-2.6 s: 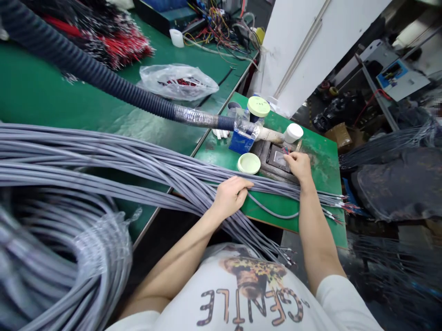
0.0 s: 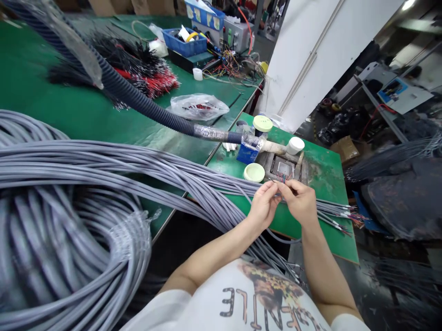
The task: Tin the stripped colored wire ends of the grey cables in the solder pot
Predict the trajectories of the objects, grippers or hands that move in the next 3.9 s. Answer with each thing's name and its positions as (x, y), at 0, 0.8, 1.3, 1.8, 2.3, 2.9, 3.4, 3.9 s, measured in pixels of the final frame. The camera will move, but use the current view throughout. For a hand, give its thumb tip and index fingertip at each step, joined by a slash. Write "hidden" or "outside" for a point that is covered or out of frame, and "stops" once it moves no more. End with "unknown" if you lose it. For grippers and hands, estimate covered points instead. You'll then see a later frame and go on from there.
grey cable with stripped colored ends: (282, 240) (292, 226) (286, 238) (289, 233) (290, 236) (284, 239) (281, 238) (283, 233)
left hand: (279, 185)/(279, 184) (277, 201)/(284, 203) (285, 217)/(287, 223) (283, 214)/(285, 217) (282, 212)/(284, 216) (275, 215)/(279, 222) (268, 204)/(273, 205) (266, 194)/(274, 198)
right hand: (280, 185)/(280, 193) (291, 201)/(288, 196) (301, 178)/(296, 186) (277, 199)/(275, 200) (284, 185)/(286, 192) (267, 203)/(266, 202) (278, 198)/(275, 196) (273, 214)/(265, 207)

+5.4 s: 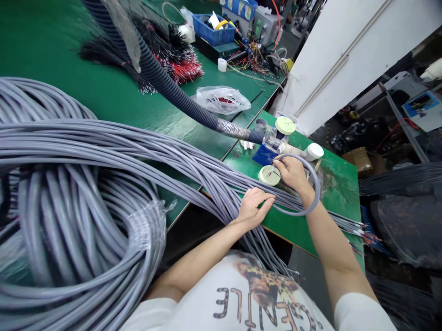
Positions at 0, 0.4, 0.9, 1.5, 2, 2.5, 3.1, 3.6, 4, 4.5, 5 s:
grey cable with stripped colored ends: (317, 184) (345, 181) (340, 184) (347, 191) (315, 265) (315, 273) (313, 267) (325, 295) hidden hidden hidden
grey cable with stripped colored ends: hidden hidden hidden hidden hidden hidden hidden hidden hidden (324, 246) (314, 255)
left hand: (273, 201)/(277, 199) (272, 201)/(276, 199) (272, 201)/(276, 199) (271, 201)/(275, 199) (301, 221)/(302, 228) (304, 227)/(303, 234) (302, 226)/(302, 233) (307, 224)/(308, 220) (309, 220)/(308, 217) (307, 252)/(307, 242) (311, 238)/(303, 236)
right hand: (275, 161)/(272, 163) (315, 162)/(310, 162) (317, 165)/(313, 166) (323, 169)/(318, 169) (307, 250)/(303, 247) (301, 258)/(301, 254) (313, 258)/(307, 245) (334, 293)/(329, 309) (305, 271)/(293, 257) (324, 253)/(316, 241) (307, 254)/(298, 245)

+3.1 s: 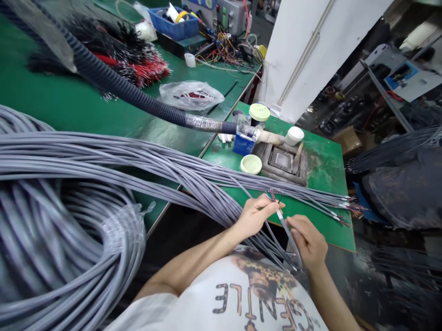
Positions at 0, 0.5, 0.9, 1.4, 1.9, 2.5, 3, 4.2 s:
grey cable with stripped colored ends: (292, 241) (318, 267) hidden hidden hidden hidden hidden hidden
grey cable with stripped colored ends: hidden hidden hidden (305, 221) (294, 230) (291, 226) (287, 222) (284, 223)
left hand: (279, 205)/(282, 212) (288, 203)/(290, 200) (293, 200)/(292, 198) (288, 229)/(290, 220) (289, 214)/(283, 214) (276, 199)/(276, 196) (277, 198)/(273, 194) (276, 195)/(273, 193)
right hand: (294, 234)/(286, 222) (325, 264)/(322, 279) (293, 248)/(282, 238) (305, 227)/(297, 218) (288, 230)/(281, 224) (283, 225)/(277, 220) (281, 222)/(276, 218) (278, 221)/(274, 218)

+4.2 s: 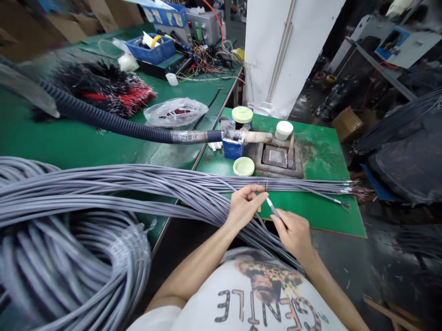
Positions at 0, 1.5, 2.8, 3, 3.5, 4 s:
grey cable with stripped colored ends: (280, 219) (279, 227) (285, 196) (289, 185) (300, 181) (301, 180)
left hand: (267, 193)/(265, 191) (263, 192)/(262, 194) (254, 190)/(256, 191) stops
right hand: (275, 218)/(271, 216) (267, 191)/(267, 195) (248, 161)/(251, 165) (260, 152)/(266, 158) (284, 151)/(287, 156) (282, 150)/(286, 156)

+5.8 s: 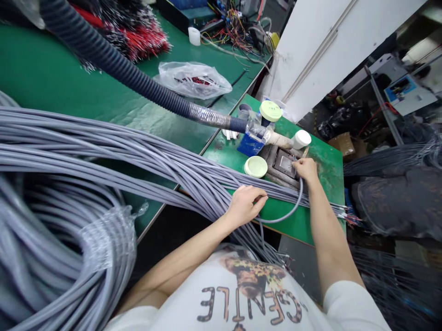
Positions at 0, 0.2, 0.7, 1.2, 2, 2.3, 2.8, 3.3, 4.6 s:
grey cable with stripped colored ends: (301, 195) (307, 199) (307, 238) (306, 240) (291, 257) (288, 260) (279, 262) (288, 258) (312, 181)
left hand: (267, 198)/(266, 199) (266, 198)/(266, 199) (287, 193)/(284, 189) (294, 207)/(291, 199) (293, 233)/(294, 232) (294, 232)/(292, 231) (287, 238)/(285, 239) (287, 230)/(282, 228) (260, 199)/(263, 196)
right hand: (294, 163)/(295, 167) (299, 163)/(298, 169) (289, 187)/(289, 198) (302, 215)/(303, 193) (294, 206)/(291, 215) (308, 198)/(306, 206) (290, 205)/(290, 211) (285, 207)/(286, 218) (289, 163)/(282, 160)

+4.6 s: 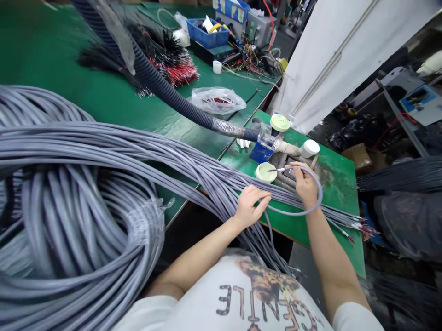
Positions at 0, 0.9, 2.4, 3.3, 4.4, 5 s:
grey cable with stripped colored ends: (318, 184) (322, 178) (338, 215) (303, 252) hidden hidden
left hand: (270, 199)/(272, 197) (268, 198)/(272, 196) (276, 203)/(279, 200) (289, 217)/(292, 222) (298, 206)/(299, 199) (297, 238)/(298, 236)
right hand: (296, 167)/(290, 165) (299, 162)/(294, 160) (327, 202)/(323, 195) (292, 240)/(292, 234) (323, 295)/(327, 277) (376, 245)/(363, 228)

